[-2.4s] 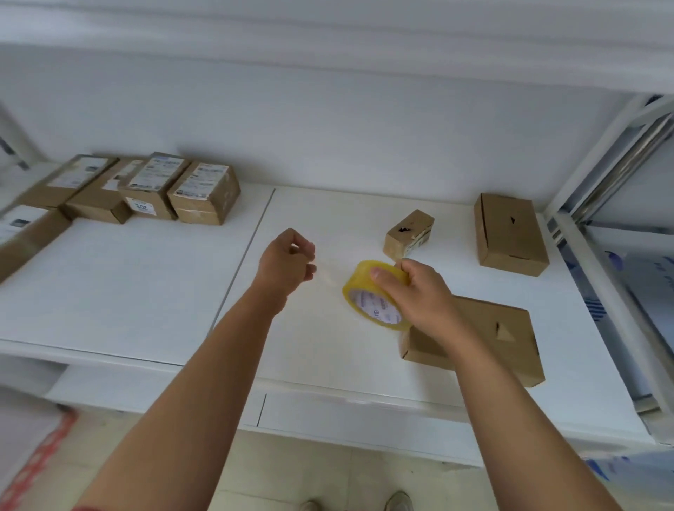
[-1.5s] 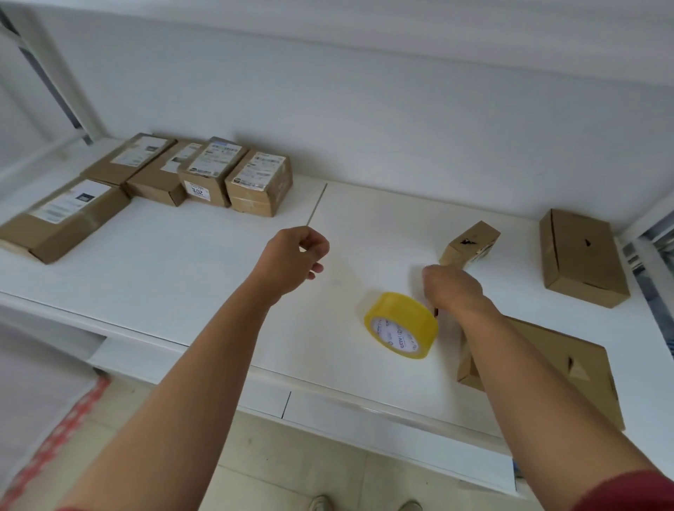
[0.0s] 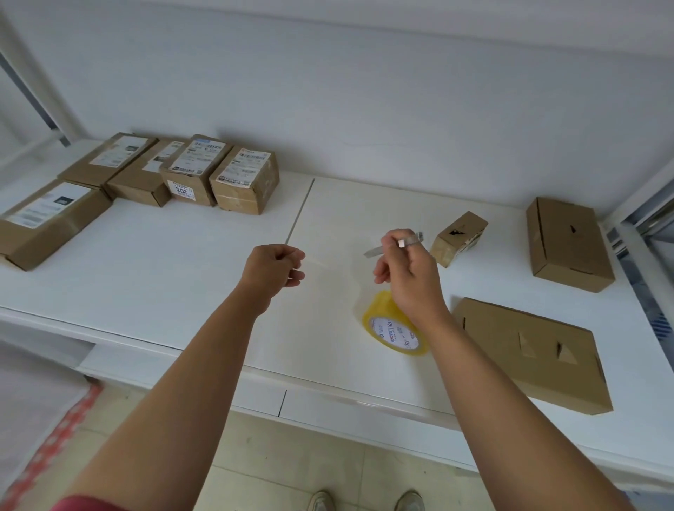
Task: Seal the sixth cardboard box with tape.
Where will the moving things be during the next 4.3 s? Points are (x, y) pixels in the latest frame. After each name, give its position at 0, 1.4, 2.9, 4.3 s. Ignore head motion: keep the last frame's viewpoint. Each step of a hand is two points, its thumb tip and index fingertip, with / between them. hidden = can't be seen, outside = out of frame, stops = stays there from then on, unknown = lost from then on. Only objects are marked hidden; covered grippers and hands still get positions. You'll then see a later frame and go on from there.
slim metal utility knife: (395, 244) (350, 249) (341, 245) (306, 311)
left hand: (295, 255)/(301, 259) (247, 256)/(256, 258) (207, 252)/(220, 250) (467, 244)/(488, 241)
right hand: (389, 240)/(384, 249) (347, 238)/(336, 254) (334, 244)/(330, 241) (539, 270)/(542, 268)

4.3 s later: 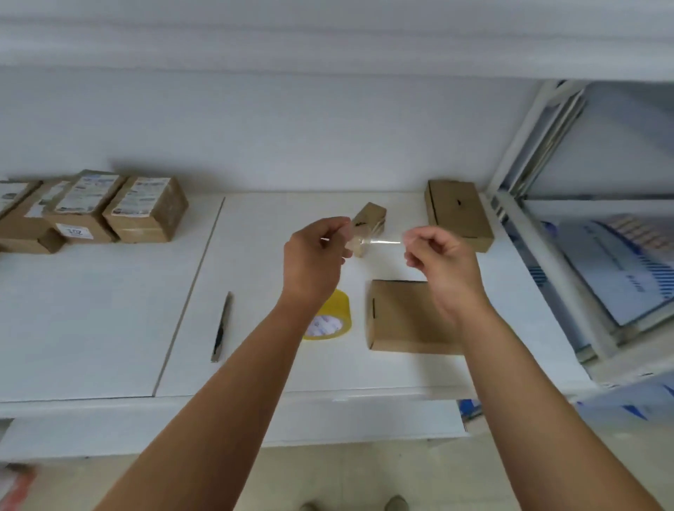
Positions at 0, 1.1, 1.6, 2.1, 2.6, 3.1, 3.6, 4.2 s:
left hand: (342, 231)/(354, 225) (407, 305)/(413, 309) (407, 306)/(409, 309) (396, 304)/(398, 298) (458, 329)/(439, 297) (454, 327)/(430, 294) (447, 327)/(427, 294) (310, 315)/(312, 295)
right hand: (406, 242)/(403, 239) (460, 301)/(464, 289) (461, 299)/(464, 289) (465, 301)/(463, 305) (456, 323)/(452, 295) (455, 325)/(445, 292) (450, 324)/(443, 293) (367, 316)/(376, 273)

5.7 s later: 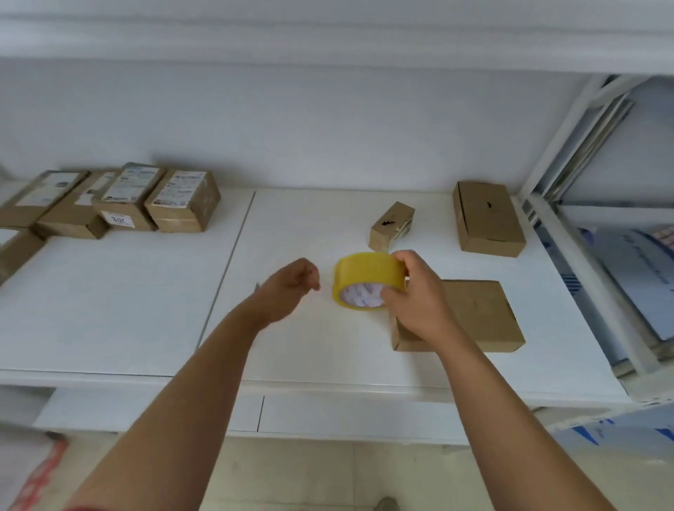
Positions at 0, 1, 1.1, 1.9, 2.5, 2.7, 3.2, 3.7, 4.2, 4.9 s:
yellow tape roll: (369, 280) (526, 289) (525, 289) (539, 310) (533, 317) (532, 317) (538, 316) (544, 292) (507, 284) (462, 297)
flat cardboard box with 060 label: (458, 315) (458, 315) (458, 315) (458, 315) (458, 315) (458, 315) (459, 317) (453, 297) (429, 307) (397, 275)
left hand: (307, 284)/(315, 286) (432, 303)/(434, 286) (422, 304)/(426, 287) (412, 299)/(429, 302) (420, 328)/(429, 298) (446, 329)/(431, 298) (472, 355)/(476, 285) (465, 337)/(456, 256) (443, 329)/(428, 263) (414, 260)/(400, 252)
right hand: (384, 287)/(387, 261) (541, 280)/(519, 250) (531, 281)/(512, 251) (514, 287)/(522, 286) (510, 297)/(517, 295) (512, 297)/(518, 296) (509, 308)/(517, 299) (568, 285)/(549, 257) (534, 266)/(499, 238) (477, 277)/(464, 219)

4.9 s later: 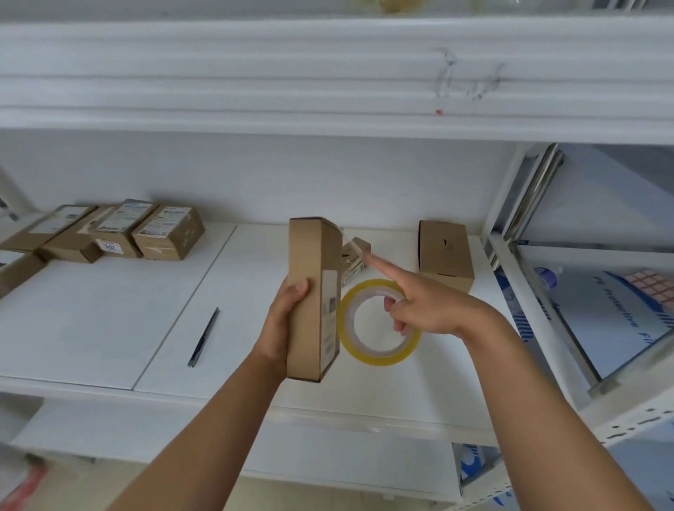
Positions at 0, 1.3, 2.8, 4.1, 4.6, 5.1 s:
yellow tape roll: (379, 322) (334, 380) (392, 310) (367, 373) (385, 370) (386, 375)
flat cardboard box with 060 label: (314, 298) (271, 268) (332, 286) (295, 286) (289, 312) (297, 328)
left hand: (316, 283)/(327, 279) (259, 249)/(284, 247) (349, 283)/(334, 266) (251, 241)/(256, 270) (236, 288)/(238, 309) (310, 301)/(309, 282)
right hand: (384, 302)/(359, 248) (341, 357)/(317, 297) (399, 299)/(376, 255) (346, 353)/(326, 293) (368, 356)/(336, 314) (368, 358)/(339, 333)

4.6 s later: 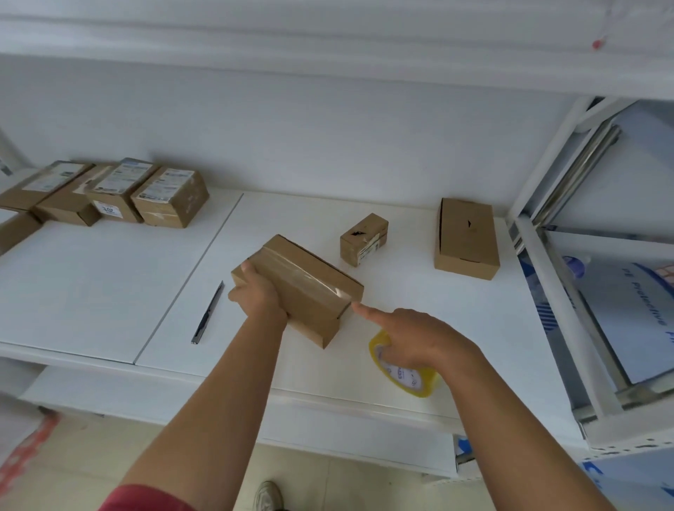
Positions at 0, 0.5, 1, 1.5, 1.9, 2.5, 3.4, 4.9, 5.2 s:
yellow tape roll: (403, 363) (402, 366) (406, 362) (397, 359) (374, 361) (374, 361) (431, 339) stops
slim metal utility knife: (209, 312) (209, 312) (209, 312) (209, 312) (207, 306) (332, 295) (430, 299) (374, 273) (373, 277)
flat cardboard box with 060 label: (298, 290) (306, 307) (292, 305) stops
left hand: (244, 263)/(245, 285) (323, 281)/(321, 260) (348, 303)/(306, 257) (279, 264)/(263, 255) (211, 306)/(192, 310) (329, 291)/(328, 313) (334, 299)/(330, 272) (341, 306)/(328, 271) (341, 307)/(328, 271)
right hand: (384, 345)/(351, 298) (382, 345)/(352, 317) (378, 351)/(366, 303) (381, 360)/(391, 294) (328, 301)/(337, 266) (338, 307)/(339, 279) (415, 309)/(429, 305) (370, 278)/(366, 289) (373, 279)/(362, 280)

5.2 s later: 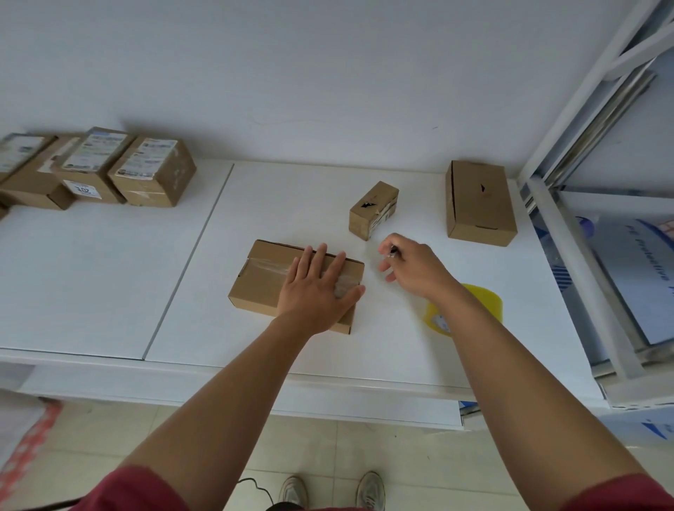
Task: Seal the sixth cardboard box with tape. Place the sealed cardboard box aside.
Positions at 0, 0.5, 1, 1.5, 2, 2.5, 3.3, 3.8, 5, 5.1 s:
slim metal utility knife: (394, 253) (378, 268) (362, 273) (386, 269) (334, 302) stops
flat cardboard box with 060 label: (297, 286) (290, 287) (217, 285) (216, 285) (213, 288) (224, 307) (214, 304) (209, 303) outside outside
left hand: (360, 286)/(341, 248) (353, 282)/(331, 247) (283, 268)/(258, 240) (283, 268)/(259, 239) (290, 287)/(260, 246) (210, 267)/(202, 247) (228, 257)/(224, 257) (235, 252)/(220, 241) outside outside
right hand: (392, 254)/(380, 256) (383, 288)/(375, 280) (371, 292)/(360, 285) (380, 289)/(382, 270) (359, 329)/(346, 307) (265, 253)/(274, 242) (247, 267)/(255, 264) (253, 254)/(255, 246) (13, 219)/(40, 204) (5, 225)/(21, 224)

